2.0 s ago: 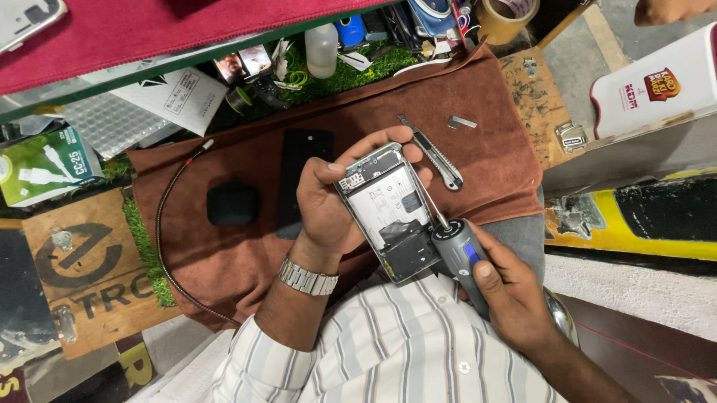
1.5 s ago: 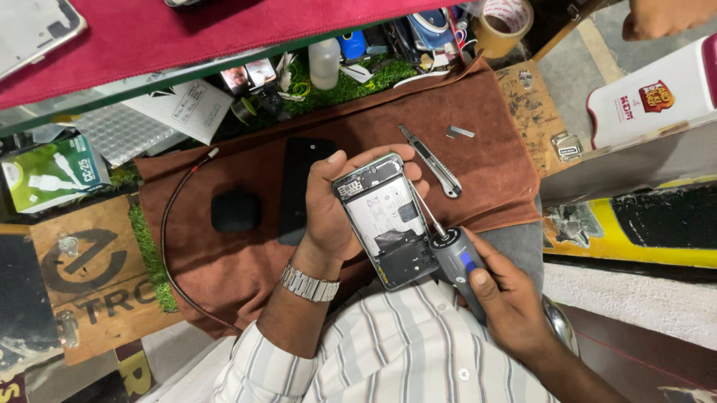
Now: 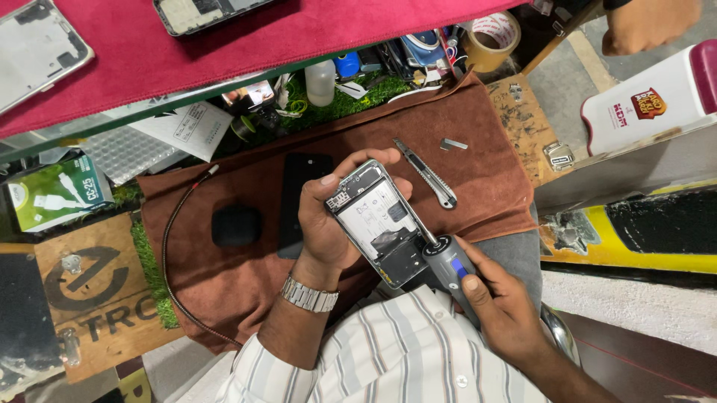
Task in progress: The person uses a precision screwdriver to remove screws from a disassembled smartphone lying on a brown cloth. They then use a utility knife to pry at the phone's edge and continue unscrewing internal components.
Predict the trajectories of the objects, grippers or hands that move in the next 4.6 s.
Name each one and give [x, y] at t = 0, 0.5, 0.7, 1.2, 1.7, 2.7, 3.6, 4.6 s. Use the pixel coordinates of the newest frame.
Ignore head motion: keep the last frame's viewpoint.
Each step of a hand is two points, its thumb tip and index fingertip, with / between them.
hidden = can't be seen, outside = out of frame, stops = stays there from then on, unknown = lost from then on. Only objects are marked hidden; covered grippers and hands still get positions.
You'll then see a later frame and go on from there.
opened smartphone with exposed battery: [381, 224] [379, 223] [383, 227] [386, 236] [387, 237] [331, 238] [324, 239] [325, 245]
left hand: [328, 175]/[390, 156] [324, 174]/[380, 155] [335, 176]/[389, 159] [342, 178]/[401, 169] [344, 175]/[404, 170] [332, 162]/[394, 180] [335, 157]/[400, 189] [349, 164]/[388, 204]

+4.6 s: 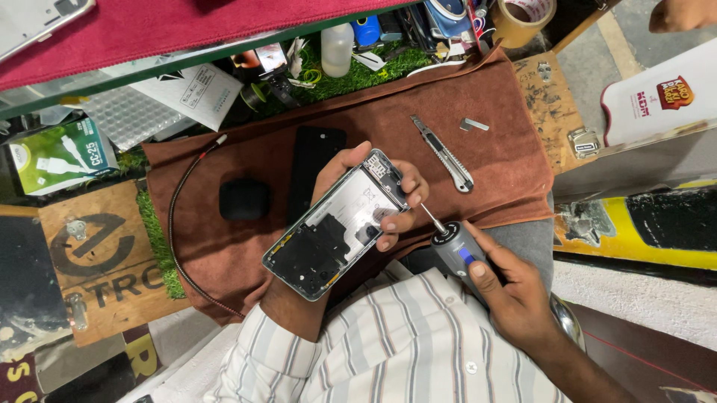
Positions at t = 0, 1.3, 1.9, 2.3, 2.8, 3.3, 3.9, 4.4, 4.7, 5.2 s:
opened smartphone with exposed battery: [336, 225] [346, 228] [349, 228] [350, 229] [351, 228] [360, 221] [382, 229] [380, 230] [384, 225] [395, 226]
left hand: [365, 141]/[404, 186] [378, 145]/[411, 196] [380, 146]/[418, 197] [384, 146]/[418, 201] [385, 147]/[416, 200] [371, 138]/[422, 170] [349, 135]/[384, 163] [405, 160]/[409, 161] [394, 152]/[397, 152] [381, 147]/[389, 149]
right hand: [475, 265]/[465, 228] [475, 264]/[467, 227] [476, 262]/[467, 225] [472, 264]/[465, 226] [472, 263]/[465, 225] [480, 264]/[475, 223] [485, 270]/[476, 226] [474, 273]/[469, 226] [464, 273]/[464, 225] [456, 275]/[459, 223]

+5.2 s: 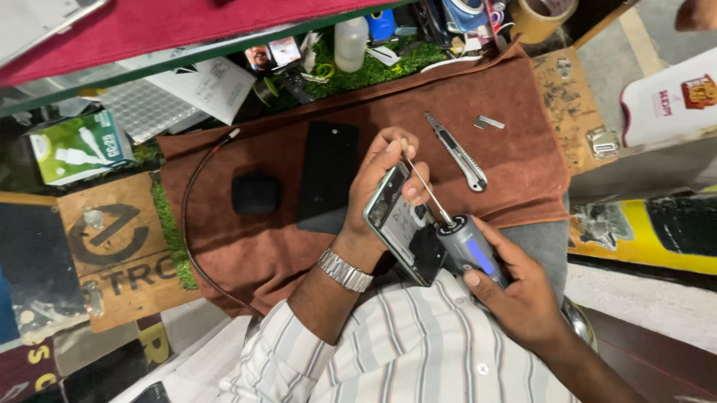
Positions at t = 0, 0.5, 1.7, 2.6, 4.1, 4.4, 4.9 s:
opened smartphone with exposed battery: [406, 224] [404, 222] [372, 230] [352, 215] [386, 219] stops
gray electric screwdriver with blue button: [472, 253] [471, 253] [483, 274] [519, 291] [475, 279] stops
left hand: [393, 144]/[401, 147] [394, 143]/[404, 151] [403, 172]/[405, 173] [282, 129]/[289, 141] [331, 186]/[352, 97] [329, 184]/[349, 96] [339, 190]/[364, 101]
right hand: [466, 275]/[470, 223] [466, 275]/[469, 223] [490, 297]/[485, 241] [546, 301]/[519, 261] [495, 285]/[473, 246] stops

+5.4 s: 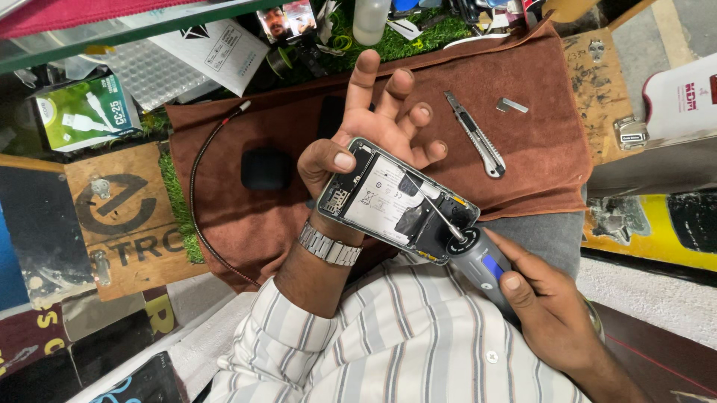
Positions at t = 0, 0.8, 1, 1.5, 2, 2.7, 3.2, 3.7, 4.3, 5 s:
opened smartphone with exposed battery: [398, 201] [401, 193] [420, 196] [487, 194] [445, 151] [457, 170] stops
gray electric screwdriver with blue button: [484, 266] [494, 267] [524, 256] [642, 183] [511, 271] [494, 277] [495, 274] [499, 271] [501, 266] [504, 263]
left hand: [344, 165]/[370, 73] [347, 162]/[360, 77] [361, 156]/[376, 89] [443, 158]/[528, 136] [398, 110]/[493, 119] [431, 128]/[494, 122] [431, 131]/[492, 125] [429, 124]/[498, 121] [427, 119]/[496, 124] [427, 118]/[498, 121]
right hand: [504, 275]/[484, 235] [522, 272]/[497, 231] [570, 247]/[518, 218] [702, 215]/[636, 175] [515, 294]/[520, 235] [498, 291]/[505, 234] [500, 291]/[508, 233] [501, 285]/[510, 229] [504, 281]/[516, 226] [507, 277]/[520, 223]

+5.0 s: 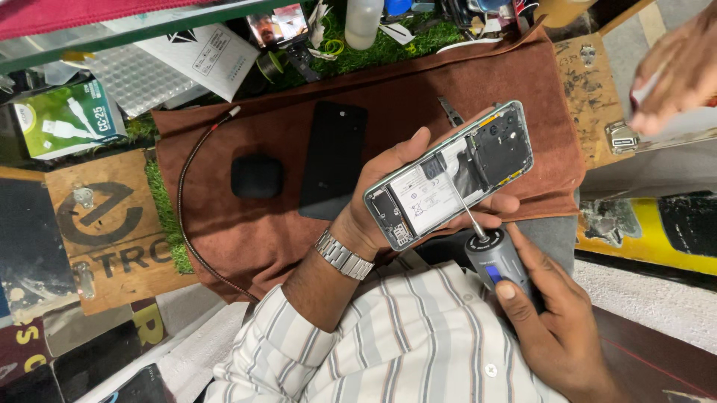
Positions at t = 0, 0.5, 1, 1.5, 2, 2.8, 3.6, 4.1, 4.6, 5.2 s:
opened smartphone with exposed battery: [448, 176] [447, 178] [444, 177] [423, 160] [398, 153] [401, 140] stops
gray electric screwdriver with blue button: [500, 269] [500, 268] [509, 263] [520, 263] [505, 226] [477, 254] [479, 342] [496, 316] [469, 328] [516, 37]
left hand: [422, 124]/[493, 127] [423, 126]/[492, 135] [419, 130]/[487, 139] [398, 131]/[455, 115] [397, 138]/[382, 84] [422, 134]/[438, 137] [311, 122]/[351, 141] [442, 161]/[462, 161] [282, 65]/[297, 81] [306, 117]/[276, 91]
right hand: [503, 284]/[516, 228] [502, 283]/[515, 229] [509, 279]/[525, 224] [500, 287]/[528, 216] [485, 251]/[512, 196] [457, 287]/[471, 218] [504, 384]/[468, 324] [489, 353]/[464, 298] [464, 359]/[459, 269] [509, 81]/[528, 29]

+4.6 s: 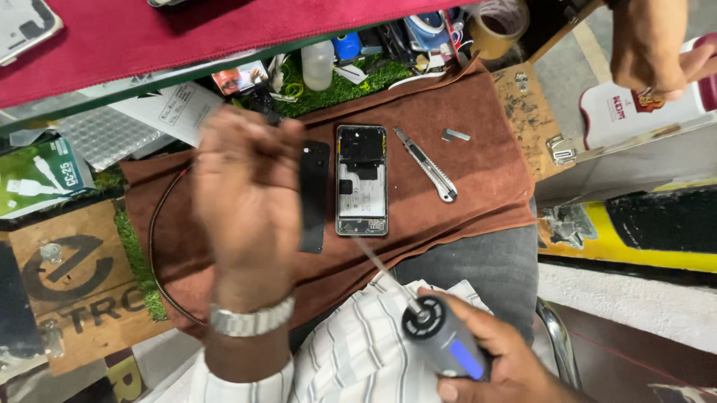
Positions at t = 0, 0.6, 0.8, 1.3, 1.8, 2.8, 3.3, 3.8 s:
gray electric screwdriver with blue button: [445, 341] [460, 68] [446, 116] [475, 178] [496, 173] [480, 143] hidden hidden
left hand: [236, 116]/[252, 129] [271, 155]/[242, 132] [298, 167]/[273, 148] [317, 173]/[291, 157] [330, 172]/[303, 151] [330, 164]/[295, 128] [341, 167]/[293, 122] [325, 158]/[285, 127]
right hand: [442, 373]/[430, 285] [459, 106]/[469, 60] [460, 126]/[441, 108] [494, 176]/[460, 176] [524, 169]/[490, 170] [502, 136]/[470, 147] unknown

